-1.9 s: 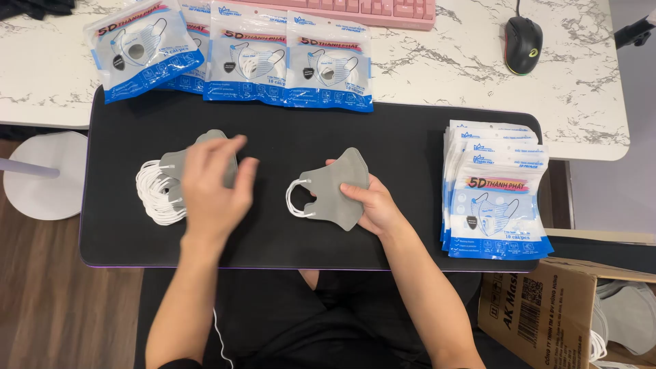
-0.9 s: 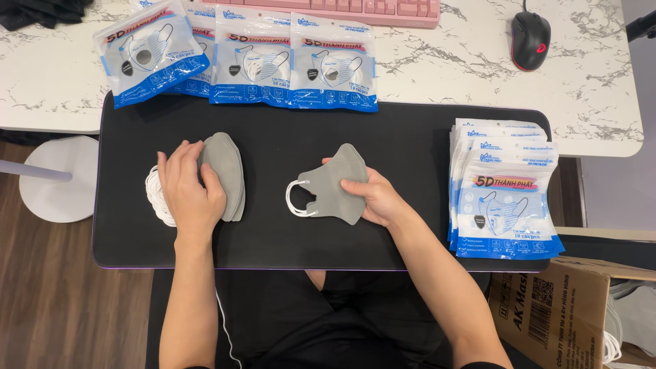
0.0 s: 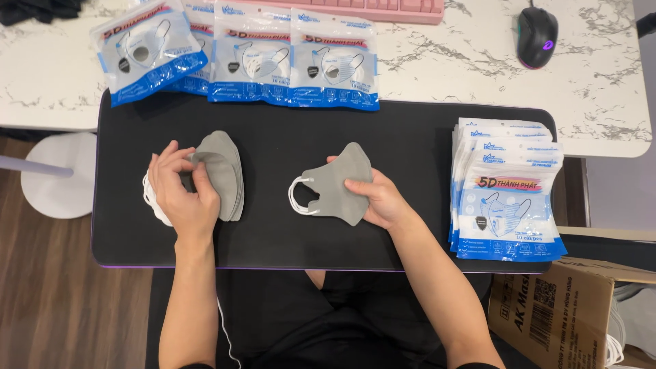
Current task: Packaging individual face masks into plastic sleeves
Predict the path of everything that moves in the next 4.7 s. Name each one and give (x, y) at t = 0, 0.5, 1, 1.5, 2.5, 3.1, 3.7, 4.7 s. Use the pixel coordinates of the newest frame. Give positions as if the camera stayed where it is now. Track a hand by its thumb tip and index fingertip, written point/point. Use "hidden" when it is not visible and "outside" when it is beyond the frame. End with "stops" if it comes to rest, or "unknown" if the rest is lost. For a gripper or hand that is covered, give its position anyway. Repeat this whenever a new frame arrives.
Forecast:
gray face mask: (215, 174) (242, 200) (350, 188) (352, 188) hidden hidden hidden hidden
gray face mask: hidden hidden (213, 175) (213, 175) (213, 175) (213, 175) (216, 172) (196, 199)
left hand: (199, 159)/(195, 172) (213, 193)/(196, 187) (339, 169)/(339, 155) (342, 169)/(340, 155) (195, 149)/(187, 138) (204, 150)/(203, 145) (206, 150)/(199, 146) (159, 187)/(160, 186)
right hand: (344, 183)/(330, 161) (347, 181)/(333, 160) (353, 183)/(344, 173) (375, 155)/(342, 155) (343, 176)/(329, 160) (343, 180)/(331, 164) stops

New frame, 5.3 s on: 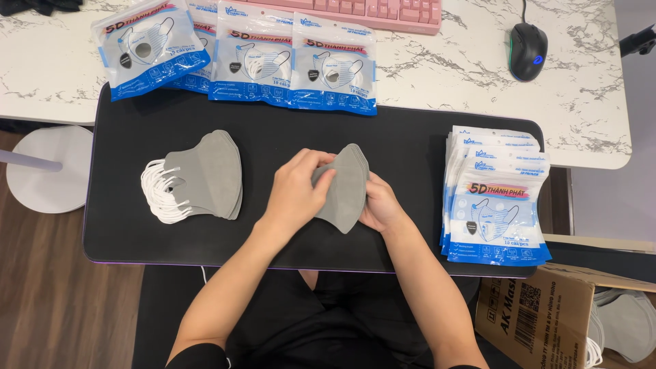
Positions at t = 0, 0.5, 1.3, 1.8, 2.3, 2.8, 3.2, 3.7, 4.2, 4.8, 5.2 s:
gray face mask: (205, 176) (205, 176) (205, 176) (205, 176) (205, 176) (205, 176) (205, 176) (216, 169) (309, 191) (347, 186) (345, 187)
left hand: (332, 170)/(332, 161) (330, 173)/(334, 166) (333, 169)/(332, 163) (333, 170)/(333, 161) (309, 174)/(307, 165) (201, 150)/(197, 135) (205, 150)/(199, 144) (194, 147)/(189, 150) (286, 178)/(280, 167) (337, 163)/(334, 157) (336, 167)/(328, 160)
right hand: (349, 182)/(338, 168) (339, 182)/(330, 172) (360, 167)/(338, 166) (338, 187)/(332, 171) (338, 184)/(329, 168) (337, 185)/(327, 160) (337, 185)/(326, 160) (337, 185)/(327, 163) (339, 182)/(328, 162) (354, 171)/(333, 165) (341, 186)/(333, 171)

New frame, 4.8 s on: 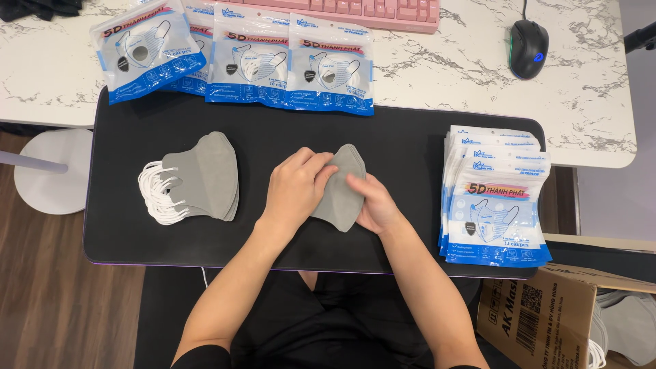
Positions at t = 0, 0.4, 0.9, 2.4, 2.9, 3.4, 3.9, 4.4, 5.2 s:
gray face mask: (202, 176) (202, 176) (202, 176) (207, 179) (279, 212) (342, 192) (340, 192) hidden hidden
left hand: (333, 164)/(330, 159) (331, 169)/(323, 161) (200, 149)/(199, 140) (185, 156)/(182, 160) (270, 181)/(272, 170) (331, 165)/(329, 158) (334, 170)/(328, 159) (193, 151)/(192, 138) (188, 155)/(182, 160)
right hand: (350, 172)/(330, 166) (337, 187)/(329, 172) (333, 184)/(324, 166) (333, 183)/(325, 168) (333, 186)/(325, 170) (371, 155)/(333, 162) (334, 190)/(330, 173) stops

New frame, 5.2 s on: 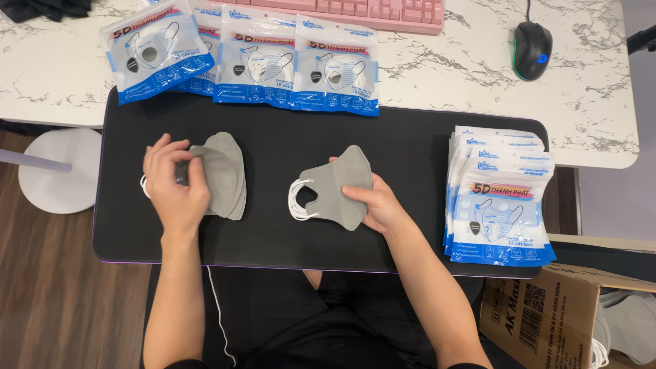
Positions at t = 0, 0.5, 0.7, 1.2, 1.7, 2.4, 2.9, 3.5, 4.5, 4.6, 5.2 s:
gray face mask: (214, 179) (311, 213) (350, 195) (353, 190) (351, 192) hidden hidden hidden hidden hidden hidden
gray face mask: hidden (217, 178) (217, 178) (217, 178) (217, 178) (217, 178) (223, 178) (249, 184) (353, 191) (352, 190) hidden
left hand: (197, 155)/(192, 161) (286, 189)/(277, 173) (335, 178)/(336, 164) (341, 169)/(340, 159) (338, 169)/(339, 159) (222, 156)/(214, 144) (218, 157)/(207, 143) (219, 169)/(213, 167) (337, 169)/(336, 161) (336, 168)/(335, 161) (325, 165)/(322, 150)
right hand: (340, 188)/(332, 163) (341, 188)/(333, 167) (346, 189)/(341, 173) (351, 182)/(338, 170) (344, 188)/(340, 173) (339, 185)/(337, 170) (339, 185)/(336, 172) (340, 186)/(336, 172) (342, 191)/(338, 174) (342, 189)/(339, 174) (342, 183)/(336, 166)

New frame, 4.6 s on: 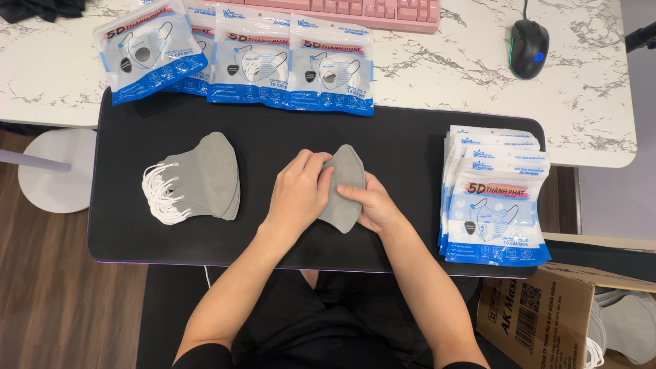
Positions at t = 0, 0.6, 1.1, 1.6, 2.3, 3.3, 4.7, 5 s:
gray face mask: (203, 177) (203, 177) (203, 177) (203, 177) (203, 181) (336, 195) hidden hidden
left hand: (328, 167)/(327, 160) (317, 164)/(313, 149) (204, 153)/(199, 142) (201, 152)/(193, 145) (183, 155)/(180, 150) (327, 169)/(327, 159) (195, 162)/(190, 153) (203, 164)/(191, 150)
right hand: (335, 188)/(332, 172) (334, 182)/(328, 165) (332, 181)/(326, 166) (333, 183)/(325, 165) (332, 184)/(327, 171) (354, 172)/(338, 166) (333, 187)/(328, 172) (331, 187)/(327, 172)

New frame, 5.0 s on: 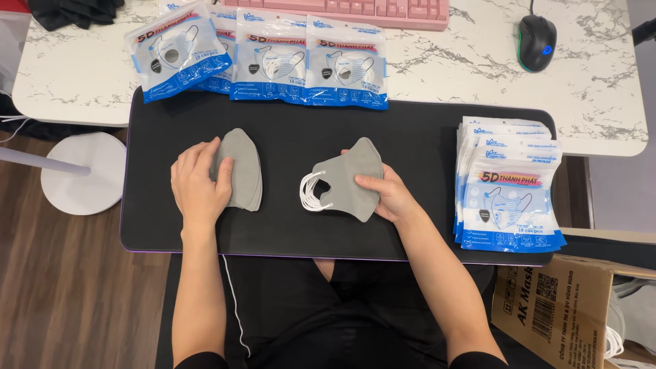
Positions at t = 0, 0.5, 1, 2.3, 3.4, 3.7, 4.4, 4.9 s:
bunch of gray face masks: (348, 180) (348, 182) (349, 183) (365, 193) (365, 146) (366, 156) (369, 181) (374, 204)
blue and white plastic mask sleeve: (510, 196) (510, 196) (510, 196) (510, 196) (409, 201) (335, 188) (316, 187) (299, 178)
left hand: (230, 155)/(218, 142) (228, 156)/(209, 153) (210, 158)/(197, 137) (384, 154)/(378, 136) (387, 183)/(388, 169) (331, 158)/(329, 141) (348, 210)/(349, 203) (324, 206)/(340, 199)
right hand: (352, 173)/(347, 160) (352, 175)/(347, 160) (351, 176)/(348, 160) (355, 180)/(350, 166) (353, 175)/(352, 162) (350, 175)/(348, 162) (353, 184)/(351, 171) (377, 209)/(374, 193)

